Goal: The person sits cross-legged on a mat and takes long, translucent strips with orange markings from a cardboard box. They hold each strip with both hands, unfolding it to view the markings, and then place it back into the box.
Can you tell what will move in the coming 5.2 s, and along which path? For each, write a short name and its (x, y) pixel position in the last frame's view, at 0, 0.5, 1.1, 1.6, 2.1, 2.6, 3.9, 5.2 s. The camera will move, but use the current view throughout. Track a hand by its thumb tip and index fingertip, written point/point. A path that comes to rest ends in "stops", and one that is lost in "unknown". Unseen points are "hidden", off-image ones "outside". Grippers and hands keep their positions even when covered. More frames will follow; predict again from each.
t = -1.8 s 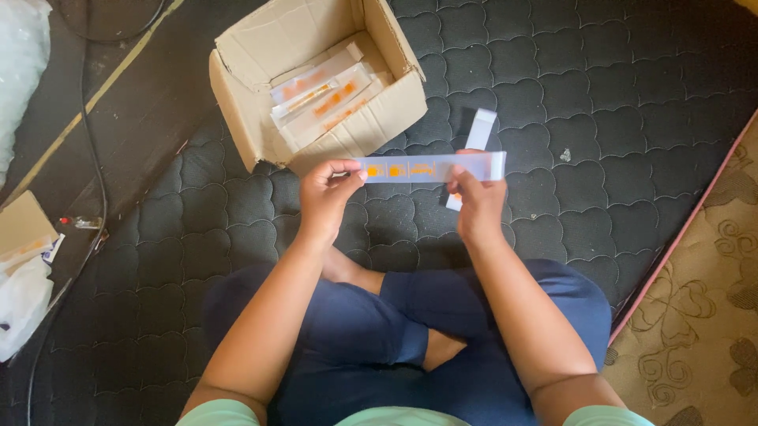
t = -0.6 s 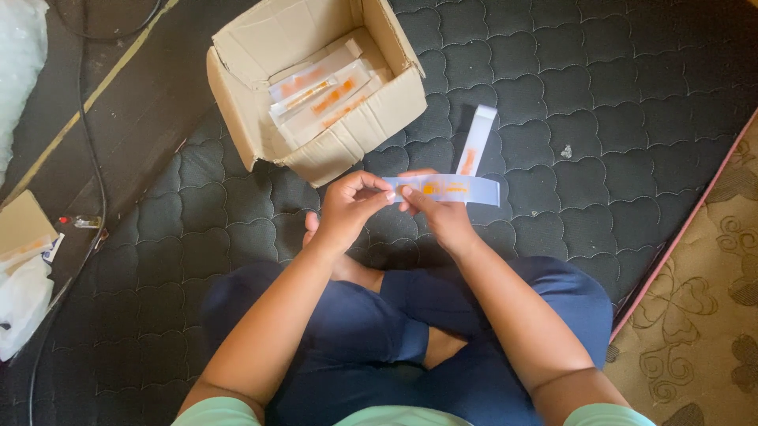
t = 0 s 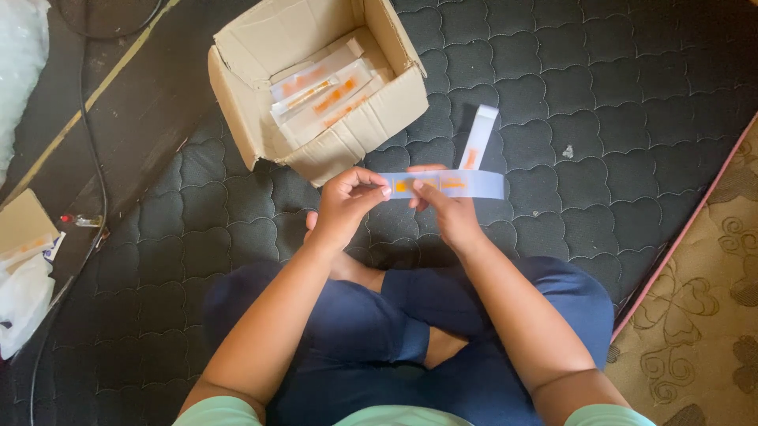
translucent strip with orange markings: (442, 185) (448, 183) (449, 181) (445, 181) (444, 179) (443, 179) (425, 168) (376, 178)
left hand: (388, 191)/(384, 183) (385, 189)/(381, 180) (381, 185)/(377, 177) (377, 183)/(372, 176) (374, 183)/(369, 175) (373, 181)/(369, 175) (357, 173)/(351, 165) (393, 182)/(402, 181)
right hand: (415, 183)/(410, 170) (421, 179)/(416, 168) (429, 176)/(421, 166) (436, 173)/(423, 164) (444, 171)/(427, 160) (447, 171)/(431, 159) (464, 163)/(456, 150) (433, 180)/(429, 166)

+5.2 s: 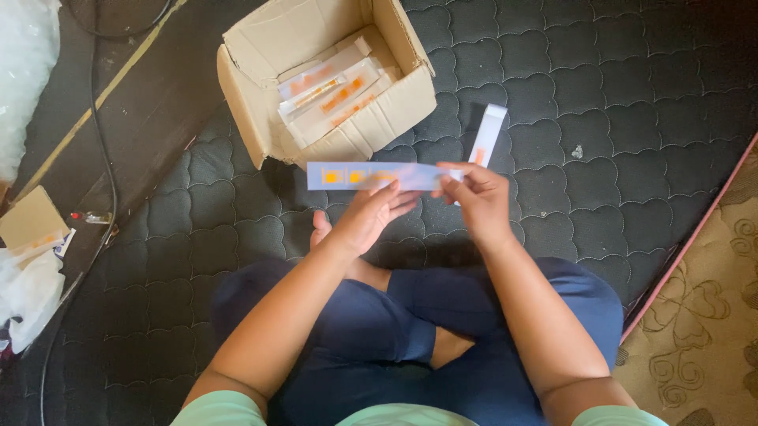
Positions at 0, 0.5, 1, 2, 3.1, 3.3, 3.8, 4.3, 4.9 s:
translucent strip with orange markings: (385, 176) (371, 186) (377, 182) (396, 173) (412, 165) stops
left hand: (402, 181)/(411, 180) (406, 184)/(420, 183) (394, 174)/(408, 175) (374, 164)/(391, 155) (357, 158)/(371, 145) (353, 157)/(367, 144) (351, 156)/(359, 145) stops
right hand: (442, 179)/(438, 165) (425, 189)/(420, 174) (434, 186)/(429, 172) (457, 175)/(455, 163) (475, 167)/(473, 153) (476, 167)/(475, 153) (477, 165)/(476, 151) (471, 165)/(474, 151) (450, 192)/(451, 162)

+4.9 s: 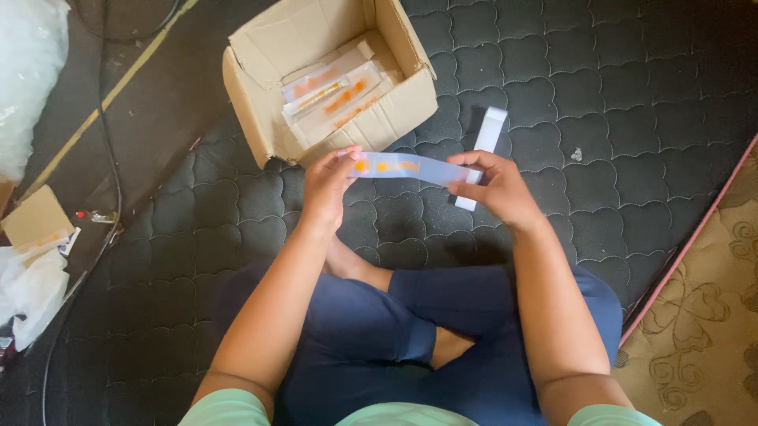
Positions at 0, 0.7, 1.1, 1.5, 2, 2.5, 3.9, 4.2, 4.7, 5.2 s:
translucent strip with orange markings: (413, 167) (453, 185) (451, 188) (459, 185) (454, 189) (456, 191) (440, 175) (442, 175) (446, 182) (454, 192)
left hand: (359, 155)/(358, 148) (441, 254)/(441, 242) (449, 238)/(447, 227) (478, 174)/(483, 180) (465, 199)/(472, 200) (459, 242)/(466, 229) (448, 227)/(453, 217) (450, 230)/(456, 220) (448, 247)/(456, 235) (450, 255)/(460, 245)
right hand: (451, 192)/(452, 162) (473, 139)/(490, 119) (466, 142)/(471, 134) (468, 149)/(473, 133) (468, 148)/(475, 134) (473, 147)/(482, 134) (437, 217)/(431, 172) (440, 210)/(432, 175) (447, 190)/(445, 163) (467, 168)/(464, 157)

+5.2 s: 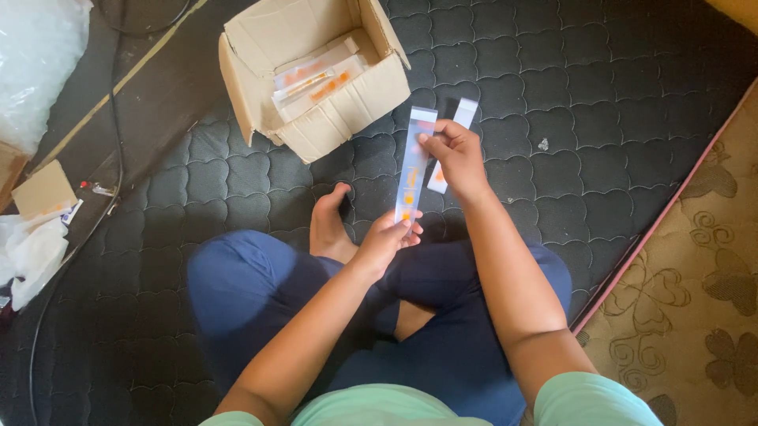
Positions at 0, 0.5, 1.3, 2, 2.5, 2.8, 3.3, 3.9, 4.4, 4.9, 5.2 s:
translucent strip with orange markings: (415, 164) (435, 159) (451, 149) (454, 143) stops
translucent strip with orange markings: hidden hidden hidden hidden hidden hidden (333, 103) (333, 103) (339, 119) stops
left hand: (409, 221)/(420, 214) (421, 211)/(424, 206) (434, 184)/(422, 182) (460, 181)/(437, 140) (454, 185)/(433, 143) (404, 184)/(381, 144) (293, 161)/(260, 116) (274, 94)/(280, 71) (302, 136)/(303, 119) (301, 134)/(304, 133) (300, 136)/(304, 132)
right hand: (422, 138)/(419, 128) (451, 116)/(450, 124) (479, 113)/(484, 106) (505, 89)/(494, 95) (488, 83)/(482, 95) (455, 123)/(481, 101) (368, 170)/(384, 132) (315, 83)/(321, 82) (362, 89)/(355, 83) (379, 109)/(374, 98) (377, 101)/(376, 97)

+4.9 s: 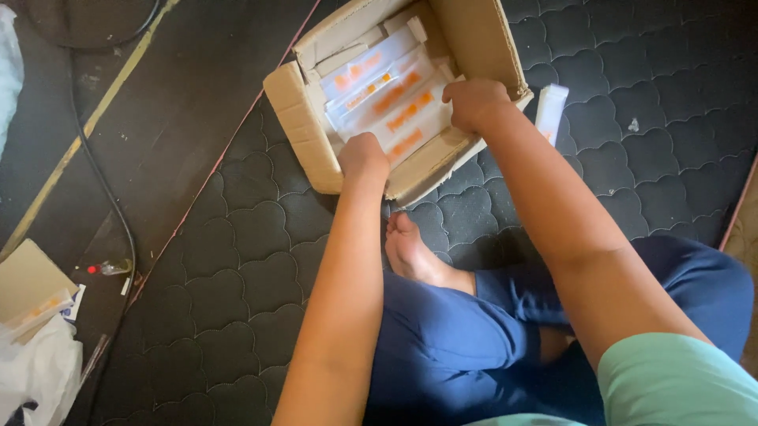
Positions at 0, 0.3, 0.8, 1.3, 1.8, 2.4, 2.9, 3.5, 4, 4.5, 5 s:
translucent strip with orange markings: (418, 135) (417, 133) (406, 76) (443, 81) (541, 174) (579, 149) (570, 177) (571, 189) (573, 195) (580, 188) (571, 193)
left hand: (375, 160)/(374, 157) (372, 162)/(374, 156) (366, 125)/(375, 118) (384, 124)/(384, 112) (468, 212)/(457, 193) (536, 220)/(520, 207) (582, 241)/(570, 236) (578, 188)/(593, 187) (612, 165)/(600, 172) (625, 183)/(617, 186) (600, 206)/(594, 197)
right hand: (460, 115)/(447, 102) (470, 108)/(461, 102) (462, 89)/(453, 89) (526, 89)/(519, 85) (660, 161)/(678, 133) (629, 137)/(632, 129) (609, 123)/(606, 123) (600, 136)/(601, 130) (604, 154)/(605, 150) (605, 147)/(607, 144) (606, 146)/(607, 144)

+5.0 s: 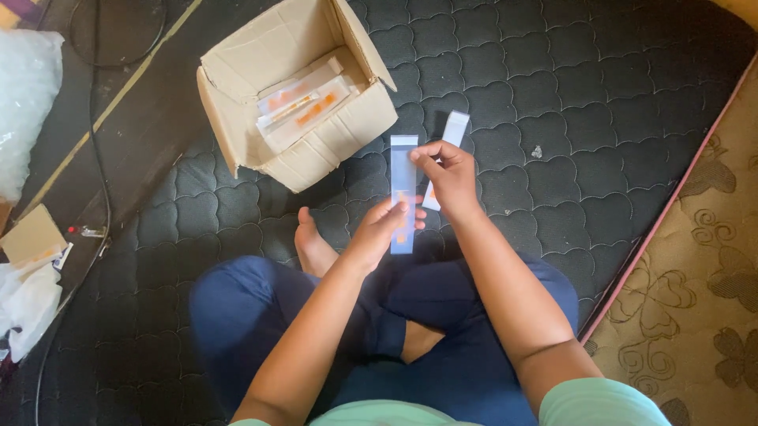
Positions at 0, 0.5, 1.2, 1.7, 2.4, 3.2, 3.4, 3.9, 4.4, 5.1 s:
translucent strip with orange markings: (403, 194) (404, 196) (407, 192) (399, 196) (404, 197) (404, 180) (406, 183) (410, 187) (416, 175) (392, 166)
left hand: (406, 203)/(419, 199) (402, 218)/(416, 217) (411, 246)/(421, 236) (403, 230)/(411, 220) (406, 230)/(413, 224) (407, 238)/(418, 229) (410, 240)/(419, 231) (412, 244)/(421, 236) (397, 229)/(396, 222) (349, 176)/(347, 179)
right hand: (410, 154)/(411, 152) (410, 152)/(412, 150) (417, 149)/(416, 148) (386, 215)/(380, 201) (391, 208)/(395, 207) (403, 163)/(408, 176) (404, 159)/(408, 172) (410, 152)/(411, 159) (435, 148)/(439, 146) (434, 175)/(439, 167)

